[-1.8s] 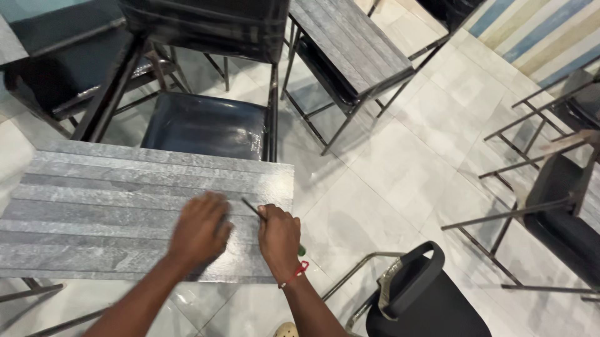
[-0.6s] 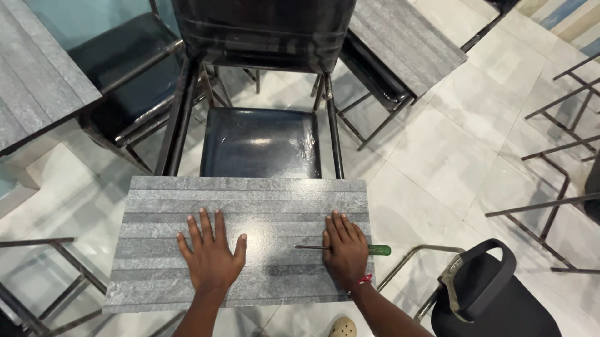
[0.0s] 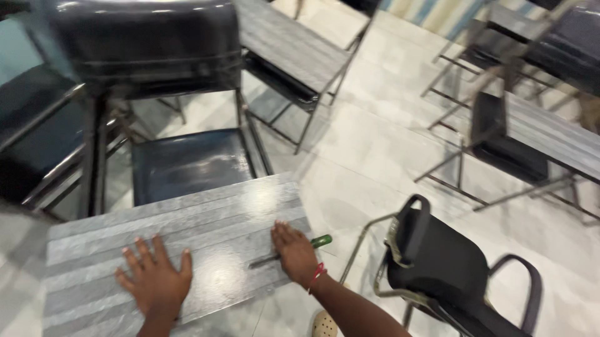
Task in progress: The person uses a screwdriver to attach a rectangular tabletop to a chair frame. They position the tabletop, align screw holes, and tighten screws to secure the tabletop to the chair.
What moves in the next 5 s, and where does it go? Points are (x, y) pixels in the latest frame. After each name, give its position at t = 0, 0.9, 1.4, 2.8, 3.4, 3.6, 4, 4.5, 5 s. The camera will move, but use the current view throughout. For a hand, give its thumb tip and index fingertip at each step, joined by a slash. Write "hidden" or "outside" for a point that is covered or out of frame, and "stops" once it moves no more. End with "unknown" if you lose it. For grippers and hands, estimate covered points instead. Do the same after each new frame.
green-handled screwdriver: (292, 252) (458, 299) outside outside outside outside outside outside outside
left hand: (185, 251)/(152, 234) (222, 240)/(194, 220) outside outside outside outside outside outside outside
right hand: (278, 247)/(273, 228) (470, 280)/(441, 263) outside/(547, 307) outside outside outside outside outside outside

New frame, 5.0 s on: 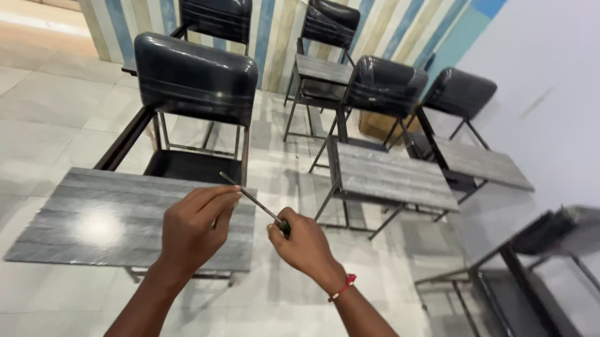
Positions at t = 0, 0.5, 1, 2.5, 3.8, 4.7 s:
green-handled screwdriver: (261, 206) (255, 169) (223, 175) (168, 241) (173, 240) (212, 276)
left hand: (233, 202)/(238, 196) (249, 174)/(240, 161) (221, 177)/(212, 163) (109, 272)/(109, 216) (83, 261)/(126, 236) (132, 241)/(138, 234)
right hand: (270, 226)/(279, 226) (267, 184)/(270, 185) (226, 195)/(224, 192) (168, 254)/(178, 233) (160, 255)/(179, 243) (199, 269)/(206, 269)

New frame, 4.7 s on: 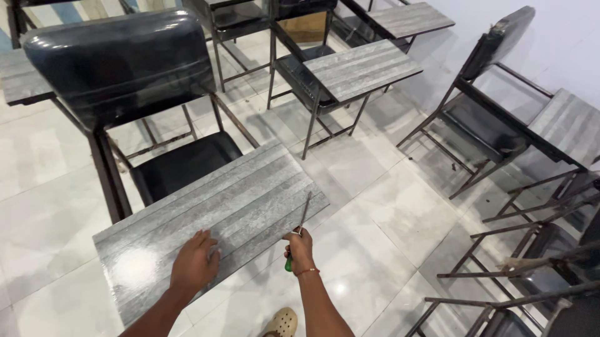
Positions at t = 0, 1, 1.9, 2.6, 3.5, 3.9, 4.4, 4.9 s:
green-handled screwdriver: (299, 232) (237, 206) (110, 232) outside outside outside outside (17, 236)
grey rectangular tabletop: (211, 229) (187, 201) outside outside outside outside outside outside
left hand: (217, 251)/(215, 242) (222, 133)/(221, 130) outside outside outside outside outside outside
right hand: (285, 235)/(289, 231) (239, 234)/(235, 235) (81, 250)/(67, 246) outside outside outside outside (3, 259)/outside

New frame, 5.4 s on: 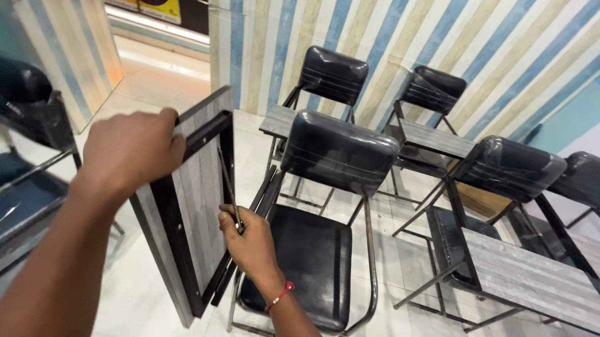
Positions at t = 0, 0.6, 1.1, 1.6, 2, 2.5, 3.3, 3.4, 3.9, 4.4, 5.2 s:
green-handled screwdriver: (232, 201) (188, 157) (180, 156) (178, 160) (181, 164) (218, 186) (244, 187) (256, 183) (264, 185) (262, 195) (250, 183)
grey rectangular tabletop: (192, 206) (171, 198) (184, 185) (202, 188) (189, 205) (173, 187) (181, 185) stops
left hand: (174, 137)/(163, 134) (166, 153)/(159, 143) (168, 153)/(160, 134) (165, 131)/(137, 149) (151, 144)/(141, 138) (154, 137)/(143, 119) (224, 175)/(208, 170) (237, 177)/(224, 172) (245, 173)/(248, 181) (225, 162)/(233, 171) (210, 157)/(221, 168)
right hand: (222, 214)/(223, 207) (173, 155)/(172, 144) (175, 160)/(174, 149) (186, 173)/(179, 139) (184, 177)/(176, 144) (227, 199)/(213, 209) (244, 176)/(228, 180) (253, 172)/(242, 173) (263, 179)/(246, 184) (284, 199)/(264, 188) (290, 192)/(270, 191)

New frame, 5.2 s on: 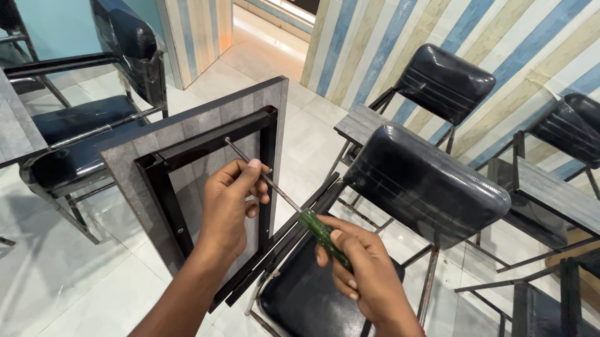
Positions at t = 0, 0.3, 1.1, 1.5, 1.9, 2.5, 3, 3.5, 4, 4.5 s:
green-handled screwdriver: (293, 206) (296, 207) (293, 186) (299, 188) (291, 184) (280, 185) (291, 181) (291, 194) (286, 188) (289, 186)
grey rectangular tabletop: (208, 192) (208, 192) (227, 204) (229, 211) (215, 210) (193, 198) (205, 206) (213, 222) (210, 216) (211, 212)
left hand: (256, 162)/(264, 177) (255, 162)/(264, 177) (213, 141)/(198, 110) (214, 155)/(202, 137) (221, 147)/(204, 127) (195, 130)/(199, 124) (215, 142)/(206, 121) (217, 156)/(207, 116) (210, 148)/(225, 139) (214, 148)/(226, 139)
right hand: (339, 234)/(316, 221) (343, 232)/(316, 223) (337, 200)/(310, 199) (337, 198)/(314, 202) (323, 191)/(313, 213) (306, 197)/(301, 214) (315, 200)/(312, 183) (323, 200)/(303, 213) (313, 195)/(304, 214) (311, 201)/(308, 200)

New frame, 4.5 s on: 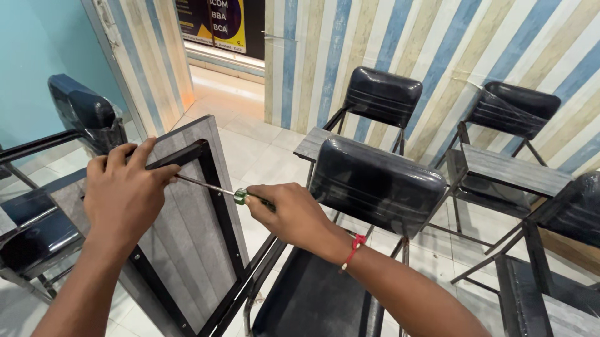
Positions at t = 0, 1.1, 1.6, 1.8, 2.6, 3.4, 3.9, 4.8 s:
green-handled screwdriver: (230, 193) (231, 197) (229, 202) (227, 206) (226, 209) (230, 210) (223, 201) (217, 195)
grey rectangular tabletop: (173, 234) (166, 244) (169, 242) (167, 242) (162, 246) stops
left hand: (166, 178)/(176, 170) (169, 180)/(156, 155) (168, 174)/(157, 171) (165, 176)/(154, 167) (144, 166)/(149, 159) (169, 178)/(180, 177) (161, 167)/(169, 174) (156, 165)/(169, 168)
right hand: (248, 200)/(251, 203) (256, 202)/(252, 197) (263, 205)/(246, 217) (264, 207)/(245, 220) (254, 218)/(245, 218) (262, 218)/(247, 224) (251, 201)/(243, 220) (239, 211)/(236, 207)

